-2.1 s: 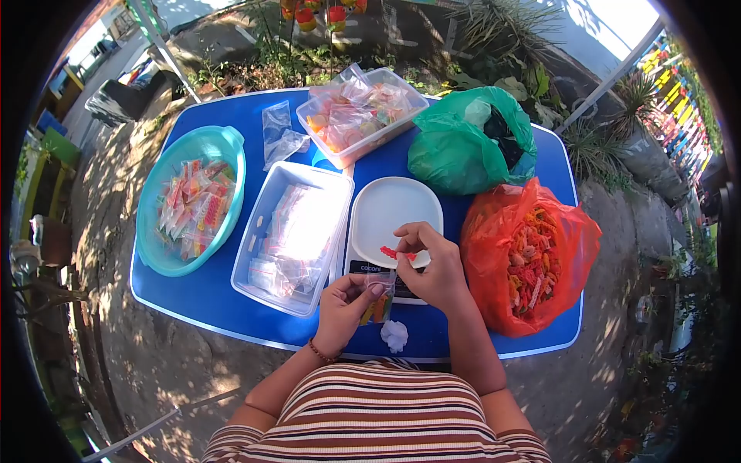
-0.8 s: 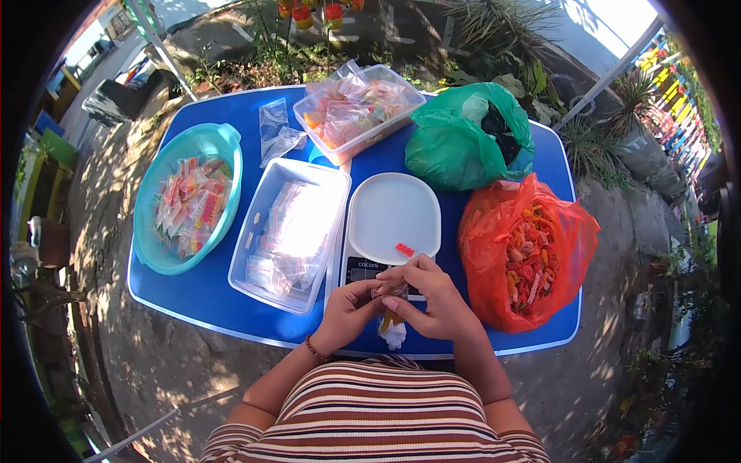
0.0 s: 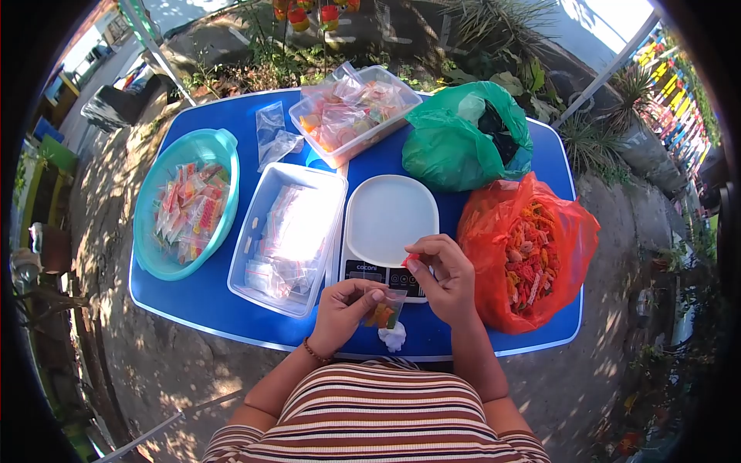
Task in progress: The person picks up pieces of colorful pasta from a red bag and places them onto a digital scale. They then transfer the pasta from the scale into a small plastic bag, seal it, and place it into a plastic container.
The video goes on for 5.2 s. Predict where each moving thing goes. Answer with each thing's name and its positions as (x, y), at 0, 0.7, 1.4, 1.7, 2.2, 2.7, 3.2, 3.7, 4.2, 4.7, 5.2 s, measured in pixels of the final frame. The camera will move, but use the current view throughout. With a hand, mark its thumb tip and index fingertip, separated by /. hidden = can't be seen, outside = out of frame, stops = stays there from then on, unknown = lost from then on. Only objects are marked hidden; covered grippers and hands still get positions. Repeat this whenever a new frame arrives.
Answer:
small clear zip bag: (386, 308) (378, 311) (385, 310) (384, 309) (390, 301) (395, 309) (405, 310) (370, 285) (187, 255) (173, 236) hidden
left hand: (380, 298)/(383, 289) (372, 282)/(385, 280) (381, 289)/(391, 278) (381, 288)/(391, 278) (383, 298)/(385, 291) (390, 307)/(383, 304) (392, 312)/(394, 305) (368, 316)/(364, 293) (216, 283)/(201, 273) (292, 286)/(281, 256) (462, 315)/(483, 294)
right hand: (409, 264)/(408, 248) (383, 301)/(387, 294) (396, 303)/(395, 296) (403, 301)/(403, 294) (408, 300)/(412, 296) (405, 314)/(409, 308) (414, 312)/(421, 305) (381, 311)/(379, 288) (219, 271)/(211, 256) (313, 281)/(300, 250) (504, 302)/(519, 287)

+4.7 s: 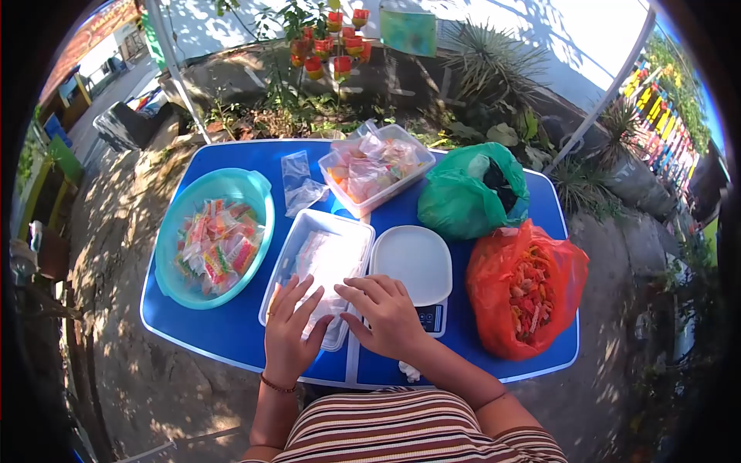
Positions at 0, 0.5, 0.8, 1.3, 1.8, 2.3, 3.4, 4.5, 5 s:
left hand: (329, 319)/(322, 292) (475, 344)/(493, 324) (494, 349)/(516, 326) (481, 353)/(501, 329) (479, 354)/(502, 330) (480, 354)/(497, 334) (474, 354)/(488, 335) (500, 302)/(497, 261) (426, 288)/(435, 263)
right hand: (349, 315)/(341, 287) (511, 329)/(522, 315) (512, 347)/(520, 337) (536, 312)/(531, 295) (558, 304)/(558, 303) (538, 296)/(545, 301) (530, 258)/(533, 258) (519, 274)/(522, 267) (440, 286)/(447, 283)

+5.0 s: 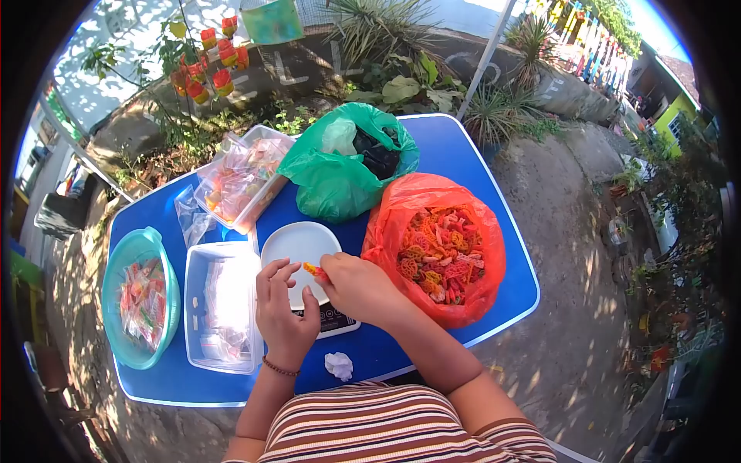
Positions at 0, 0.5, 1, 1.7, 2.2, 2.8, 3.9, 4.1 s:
green spiral pasta piece: hidden hidden hidden (437, 219) (419, 254) (276, 279) (236, 292) (236, 292)
left hand: (303, 291)/(297, 264) (311, 302)/(304, 281) (370, 327)/(377, 305) (408, 281)/(421, 264) (399, 329)/(408, 308) (292, 315)/(288, 295) (266, 317)/(264, 300) (266, 317)/(263, 300)
right hand: (323, 281)/(331, 276) (374, 253)/(370, 243) (431, 190)/(432, 185) (441, 222)/(444, 212) (427, 260)/(433, 255) (316, 282)/(310, 270) (324, 307)/(320, 300) (312, 298)/(312, 289)

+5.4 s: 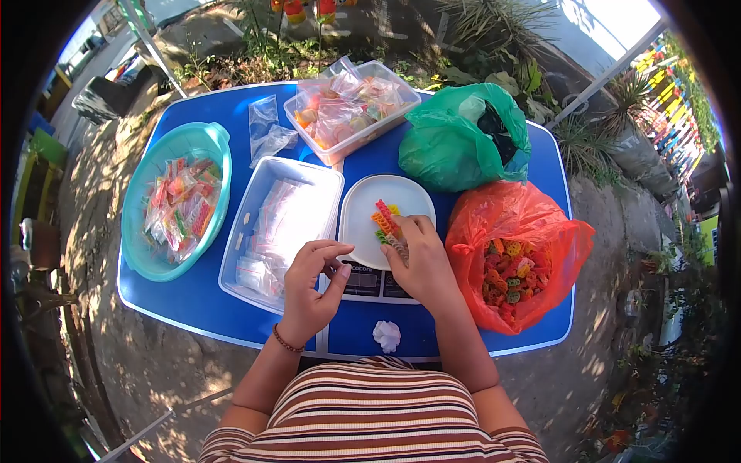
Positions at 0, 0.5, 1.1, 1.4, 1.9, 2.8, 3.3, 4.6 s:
white spiral pasta piece: (395, 243) (396, 252) (427, 233) hidden hidden (422, 222) stops
right hand: (390, 247)/(396, 218) (412, 262)/(411, 242) (437, 247)/(443, 243) (407, 242)/(400, 218) (394, 240)/(387, 221) (387, 323)/(389, 315) (374, 311)/(375, 304) (415, 283)/(414, 277)

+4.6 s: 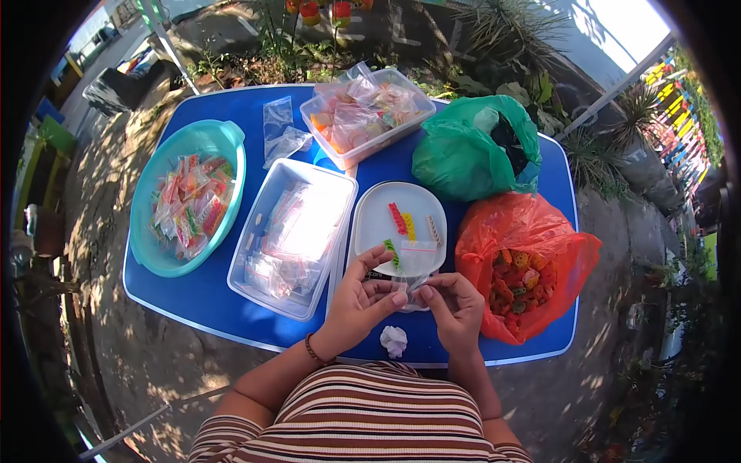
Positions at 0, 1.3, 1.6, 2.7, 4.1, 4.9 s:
small clear zip bag: (413, 275) (384, 307) (392, 308) (388, 311) (389, 300) (382, 314)
yellow spiral pasta piece: (409, 226) (409, 226) (409, 226) (396, 297) (395, 297) hidden
white spiral pasta piece: (432, 228) (432, 228) (432, 228) (432, 228) (432, 228) (417, 262)
green spiral pasta piece: (391, 252) (406, 293) hidden hidden (389, 307) (373, 328)
left hand: (401, 297)/(386, 250) (395, 309)/(392, 291) (398, 310)/(399, 298) (392, 309)/(394, 297) (382, 298)/(390, 287) (388, 306)/(388, 292)
right hand: (426, 290)/(425, 285) (418, 291)/(418, 278) (411, 298)/(408, 292) (405, 296)/(403, 289) (416, 285)/(416, 266) (425, 274)/(429, 266)

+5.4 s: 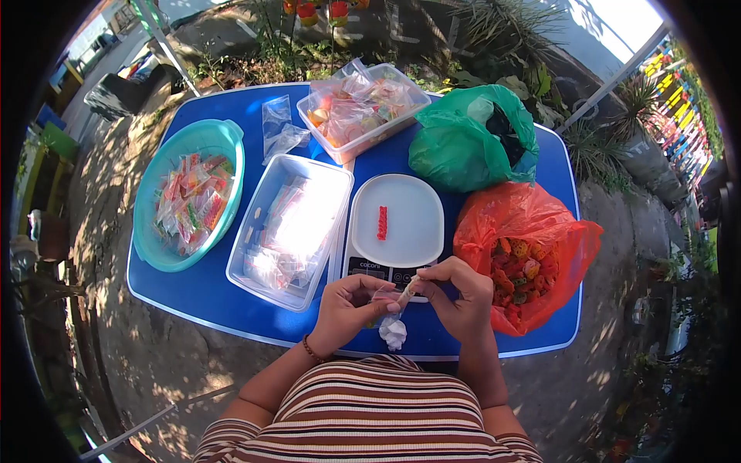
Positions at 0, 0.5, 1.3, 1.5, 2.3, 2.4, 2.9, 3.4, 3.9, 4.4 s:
small clear zip bag: (381, 307) (377, 317) (376, 301) (384, 301) (385, 302) (384, 301) (381, 304) (396, 294) (386, 305) (392, 298)
red spiral pasta piece: (382, 222) (382, 222) (408, 255) (398, 273) (397, 276) (397, 276) (387, 283) (402, 279) hidden hidden
green spiral pasta piece: (370, 322) (371, 326) (371, 315) (372, 315) (374, 313) (375, 313) (373, 314) (398, 306) (384, 314) (387, 307)
left hand: (391, 305)/(391, 287) (385, 293)/(387, 287) (382, 294)/(379, 280) (391, 300)/(385, 283) (389, 297)/(390, 283) (382, 286)/(392, 278) (370, 276)/(391, 273) (390, 306)/(394, 263) (381, 286)/(394, 276) (384, 285)/(394, 282)
right hand: (415, 284)/(423, 276) (391, 304)/(395, 303) (407, 258)/(419, 239) (400, 277)/(414, 260) (398, 277)/(414, 272) (398, 277)/(413, 274) (391, 286)/(399, 280) (422, 274)/(427, 269) (397, 303)/(395, 286) (408, 292)/(414, 285)

